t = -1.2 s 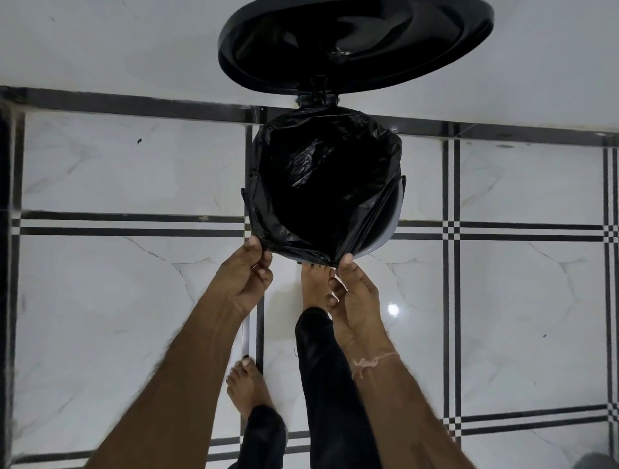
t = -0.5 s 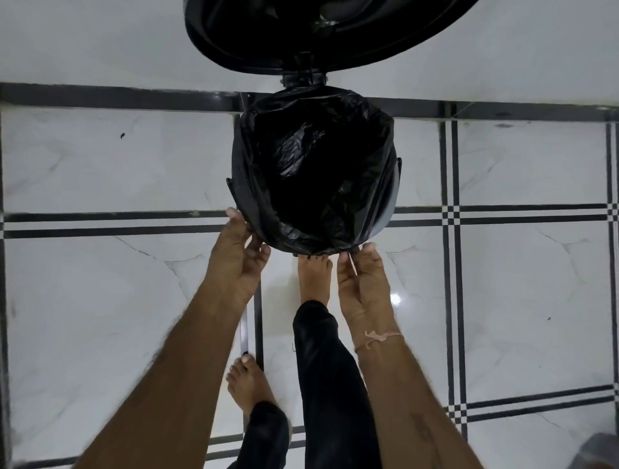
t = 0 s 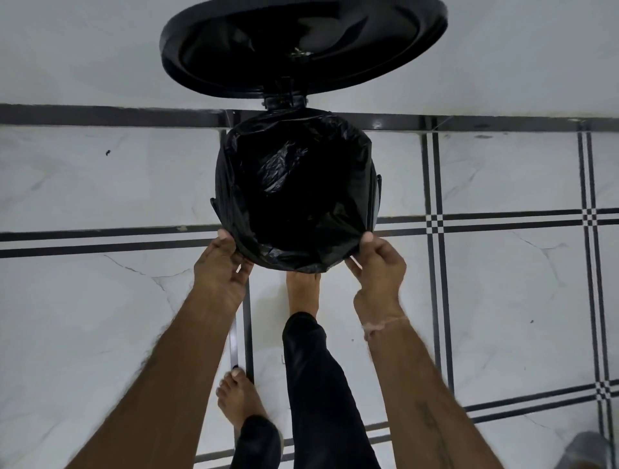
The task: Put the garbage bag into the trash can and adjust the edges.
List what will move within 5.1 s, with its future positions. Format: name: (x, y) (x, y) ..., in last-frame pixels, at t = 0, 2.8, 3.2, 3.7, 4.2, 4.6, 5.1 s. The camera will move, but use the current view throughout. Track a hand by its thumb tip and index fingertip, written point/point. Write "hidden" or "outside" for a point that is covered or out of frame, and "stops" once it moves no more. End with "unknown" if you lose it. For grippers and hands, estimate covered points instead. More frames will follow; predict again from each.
left hand: (230, 227)/(240, 230) (223, 208)/(236, 214) (223, 209)/(236, 216) (207, 175)/(211, 186) (221, 126)/(229, 149) (247, 109)/(245, 122) (251, 110)/(252, 122)
right hand: (361, 235)/(354, 244) (361, 233)/(349, 239) (376, 211)/(362, 217) (383, 184)/(378, 192) (357, 127)/(356, 146) (337, 105)/(344, 121) (329, 110)/(328, 118)

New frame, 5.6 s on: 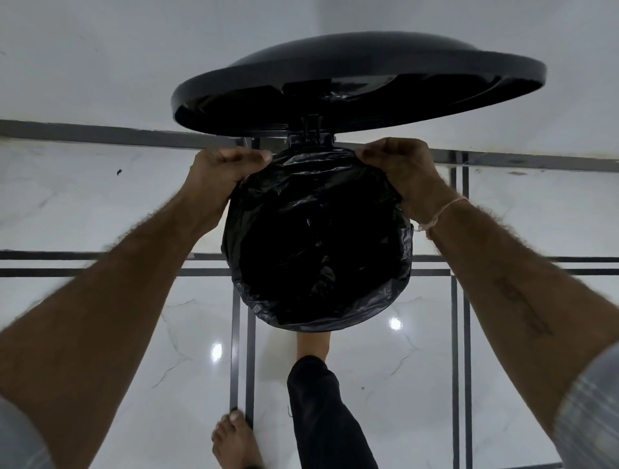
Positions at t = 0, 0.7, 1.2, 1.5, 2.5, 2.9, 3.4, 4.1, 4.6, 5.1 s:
left hand: (269, 158)/(270, 164) (267, 157)/(266, 174) (236, 176)/(246, 196) (229, 194)/(249, 213) (229, 191)/(229, 231) stops
right hand: (356, 156)/(362, 159) (348, 146)/(353, 160) (388, 171)/(385, 186) (351, 197)/(352, 196) (295, 237)/(310, 220) (311, 231)/(322, 226) (263, 240)/(264, 236) (297, 269)/(304, 254) (286, 224)/(300, 213) (306, 248)/(315, 244)

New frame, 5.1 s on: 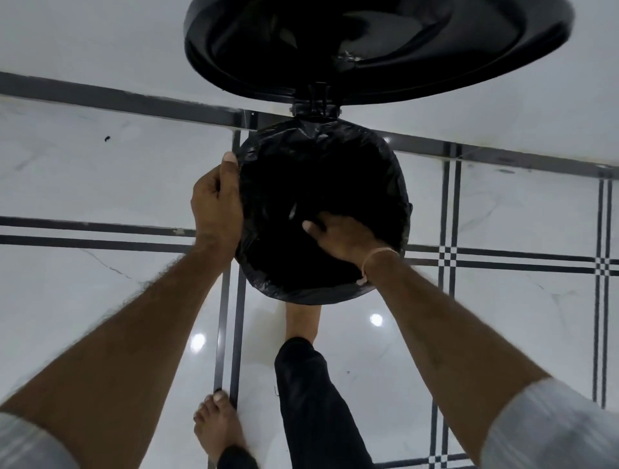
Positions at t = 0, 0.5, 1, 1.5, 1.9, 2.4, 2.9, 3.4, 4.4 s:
left hand: (232, 157)/(229, 197) (227, 163)/(236, 190) (243, 130)/(259, 138) (275, 111)/(264, 143) (263, 109)/(266, 146) (237, 137)/(264, 166) (222, 167)/(245, 196) (224, 184)/(254, 193) (232, 243)/(258, 240)
right hand: (304, 224)/(312, 222) (357, 235)/(379, 199) (379, 131)/(369, 139) (355, 121)/(350, 130) (368, 122)/(366, 148) (401, 146)/(386, 179) (406, 165)/(391, 195) (413, 180)/(384, 192) (400, 260)/(376, 257)

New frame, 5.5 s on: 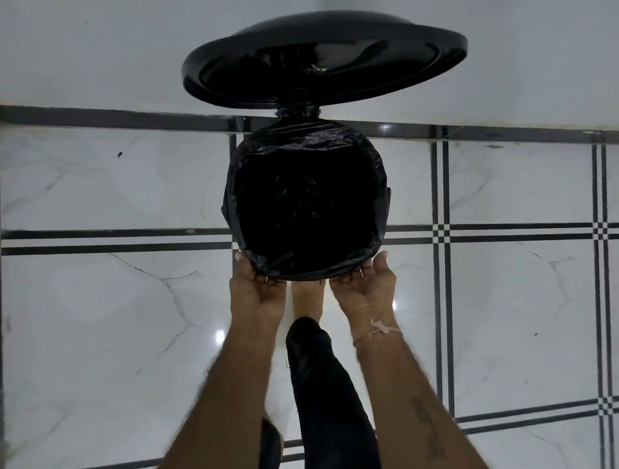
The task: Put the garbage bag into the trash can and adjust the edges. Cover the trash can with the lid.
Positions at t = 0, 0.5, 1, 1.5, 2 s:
black garbage bag: (307, 199) (307, 199) (315, 220) (315, 220) hidden
black trash can lid: (324, 60) (324, 60) (324, 60) (323, 134) (311, 205)
left hand: (244, 249)/(259, 242) (246, 252)/(259, 242) (201, 153)/(208, 179) (266, 125)/(236, 129) (293, 252)/(232, 223)
right hand: (378, 250)/(355, 246) (379, 249)/(361, 246) (442, 148)/(436, 158) (413, 113)/(417, 121) (356, 234)/(387, 213)

